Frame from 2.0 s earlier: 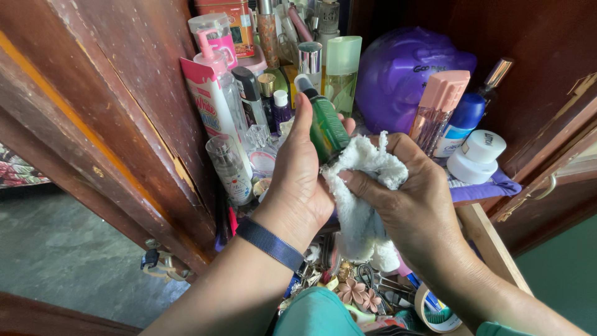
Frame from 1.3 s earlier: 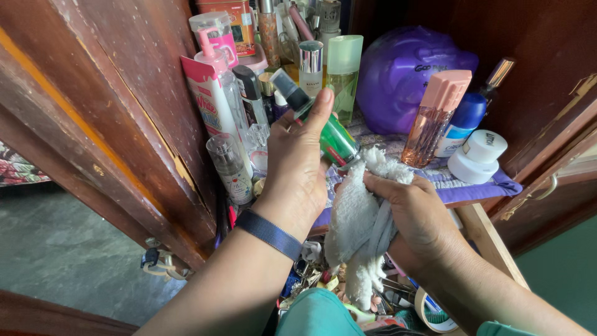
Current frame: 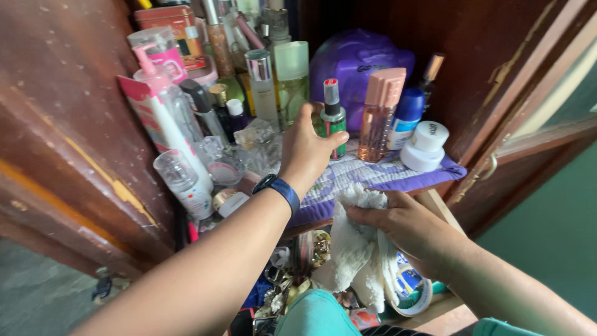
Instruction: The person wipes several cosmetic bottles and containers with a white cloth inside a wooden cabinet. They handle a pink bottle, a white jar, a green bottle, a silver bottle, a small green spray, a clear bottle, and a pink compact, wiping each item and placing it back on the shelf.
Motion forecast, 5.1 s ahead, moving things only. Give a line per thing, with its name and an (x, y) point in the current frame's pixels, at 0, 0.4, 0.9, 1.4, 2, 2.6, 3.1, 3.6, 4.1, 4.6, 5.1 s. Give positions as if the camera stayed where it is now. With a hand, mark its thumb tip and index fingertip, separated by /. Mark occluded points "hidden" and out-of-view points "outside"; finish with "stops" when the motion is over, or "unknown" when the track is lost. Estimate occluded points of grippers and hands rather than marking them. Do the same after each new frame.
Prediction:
small green spray bottle: (334, 123) (351, 126) (350, 122) (348, 122) (351, 122) (340, 118) stops
white cloth: (358, 245) (378, 250) (380, 251) (383, 251) (382, 252) (367, 220) (308, 255) (285, 207) (266, 209) (289, 232) (312, 191)
round clear perfume bottle with pink label: (221, 165) (221, 165) (221, 165) (221, 165) (221, 165) (221, 165) (221, 165) (221, 165) (210, 155) (258, 173) (283, 160)
left hand: (345, 134)/(322, 112) (359, 138)/(340, 118) (358, 147)/(334, 128) (355, 147)/(337, 129) (357, 147)/(341, 131) (349, 195)/(331, 189) (294, 225)/(294, 216) (249, 226)/(257, 220) (226, 216)/(236, 211) (220, 190)/(219, 176) (260, 176)/(272, 164)
right hand: (351, 206)/(348, 198) (376, 218)/(372, 214) (370, 218)/(371, 216) (371, 220)/(372, 218) (370, 222)/(372, 216) (360, 171)/(349, 175) (288, 215)/(286, 192) (248, 156)/(255, 139) (196, 170)/(195, 134) (238, 183)/(224, 131) (327, 138)/(308, 143)

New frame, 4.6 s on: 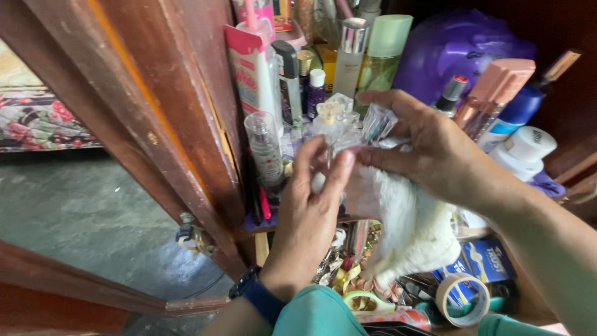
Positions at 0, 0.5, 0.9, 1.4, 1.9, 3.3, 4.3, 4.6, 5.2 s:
white cloth: (410, 219) (429, 181) (443, 213) (452, 212) (459, 201) (446, 183) (435, 195) (429, 190) (434, 202)
round clear perfume bottle with pink label: (359, 149) (385, 141) (414, 142) (434, 118) (430, 122) (412, 118) (407, 135) (394, 134) (386, 135)
left hand: (343, 160)/(333, 144) (388, 154)/(395, 143) (434, 157)/(434, 140) (453, 141)/(457, 120) (457, 139)/(456, 118) (433, 118)/(441, 115) (416, 128)/(420, 127) (384, 120)/(389, 131) (407, 125)/(401, 124)
right hand: (362, 156)/(355, 97) (470, 126)/(438, 128) (466, 145)/(438, 137) (475, 153)/(448, 143) (484, 129)/(454, 120) (459, 118)/(435, 104) (452, 117)/(436, 119) (447, 124)/(429, 129) (439, 139)/(423, 126)

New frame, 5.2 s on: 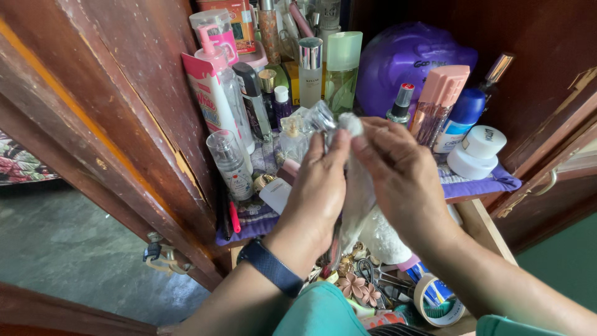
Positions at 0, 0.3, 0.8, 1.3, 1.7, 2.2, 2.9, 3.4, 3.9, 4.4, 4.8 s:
white cloth: (366, 201) (370, 204) (355, 221) (387, 173) (377, 202) (385, 207) (395, 206) (396, 200) (375, 207) (382, 206) (379, 202)
round clear perfume bottle with pink label: (334, 142) (340, 144) (342, 131) (342, 144) (343, 162) (352, 174) (357, 193) (356, 193) (351, 186) (355, 188) (346, 176)
left hand: (339, 132)/(341, 131) (340, 135)/(353, 136) (326, 122)/(336, 118) (347, 153)/(337, 129) (335, 180)/(342, 144) (348, 191)/(354, 180) (371, 189)/(370, 186) (354, 165)/(360, 185) (355, 158)/(357, 180) (351, 159)/(359, 177) (352, 185)/(335, 171)
right hand: (361, 142)/(350, 132) (359, 142)/(357, 127) (368, 157)/(350, 162) (377, 104)/(365, 99) (353, 136)/(344, 137) (357, 139)/(354, 145) (372, 155)/(359, 145) (406, 116)/(384, 130) (366, 133)/(350, 153) (382, 134)/(363, 142) (362, 157)/(356, 153)

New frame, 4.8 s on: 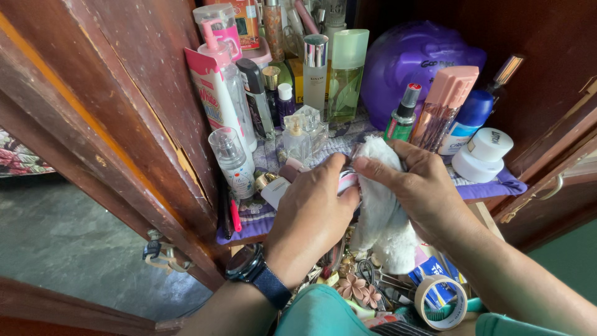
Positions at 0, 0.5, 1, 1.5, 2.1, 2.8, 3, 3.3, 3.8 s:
white cloth: (382, 207) (361, 212) (366, 211) (375, 191) (374, 201) (379, 219) (385, 223) (369, 230) (373, 225)
round clear perfume bottle with pink label: (349, 179) (352, 164) (356, 159) (345, 174) (341, 173) (348, 183) (351, 182) (345, 164) (355, 162)
left hand: (355, 189)/(338, 174) (351, 164)/(343, 147) (357, 165)/(355, 147) (333, 141)/(348, 156) (350, 177)/(339, 159) (355, 165)/(356, 156) (354, 167)/(357, 159) (342, 149)/(350, 148) (360, 153)/(360, 140)
right hand: (366, 161)/(360, 156) (377, 155)/(358, 161) (380, 148)/(360, 151) (383, 132)/(363, 131) (373, 139)/(359, 147) (390, 141)/(374, 145) (397, 147)/(377, 148) (377, 155)/(356, 154) (381, 147)/(363, 145)

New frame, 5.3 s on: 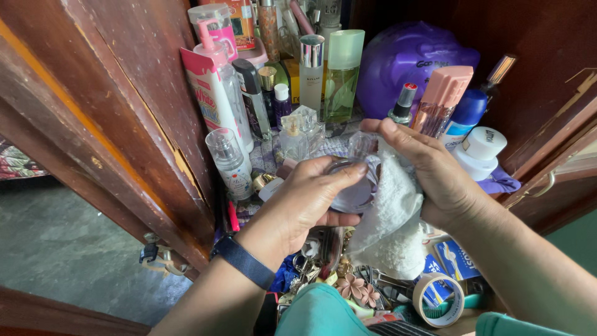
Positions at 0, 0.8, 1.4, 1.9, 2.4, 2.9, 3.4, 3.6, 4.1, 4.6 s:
white cloth: (392, 217) (392, 210) (357, 230) (385, 234) (366, 253) (373, 266) stops
round clear perfume bottle with pink label: (353, 183) (355, 183) (342, 155) (351, 164) (330, 172) (410, 171) (461, 167) (469, 166) stops
left hand: (360, 165)/(367, 170) (371, 169)/(373, 175) (333, 149)/(339, 147) (334, 151)/(350, 151) (320, 136)/(326, 137) (421, 181)/(401, 160) (455, 174)/(448, 155) (461, 172)/(455, 151) (467, 179)/(454, 153) (461, 176)/(452, 158)
right hand: (387, 130)/(365, 130) (376, 141)/(363, 139) (344, 170)/(355, 151) (351, 190)/(367, 140) (356, 192)/(350, 172) (429, 183)/(419, 171) (479, 196)/(471, 178) (482, 198)/(471, 180) (486, 197)/(477, 177) (477, 201)/(470, 179)

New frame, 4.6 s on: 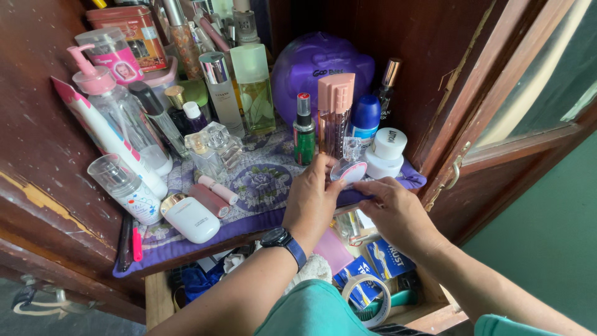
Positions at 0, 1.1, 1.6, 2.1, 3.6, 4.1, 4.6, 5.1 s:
round clear perfume bottle with pink label: (349, 167) (346, 165) (349, 168) (346, 170) (312, 162) (306, 164) stops
left hand: (344, 181)/(333, 165) (339, 172)/(332, 158) (342, 177)/(334, 164) (344, 179)/(336, 162) (301, 172)/(294, 154) (277, 188)/(267, 166) (167, 240)/(178, 242) (165, 233)/(187, 249)
right hand: (361, 203)/(356, 182) (365, 198)/(367, 174) (361, 199)/(366, 176) (359, 202)/(365, 178) (344, 213)/(337, 183) (316, 210)/(312, 194) (207, 213)/(205, 202) (211, 204)/(211, 191)

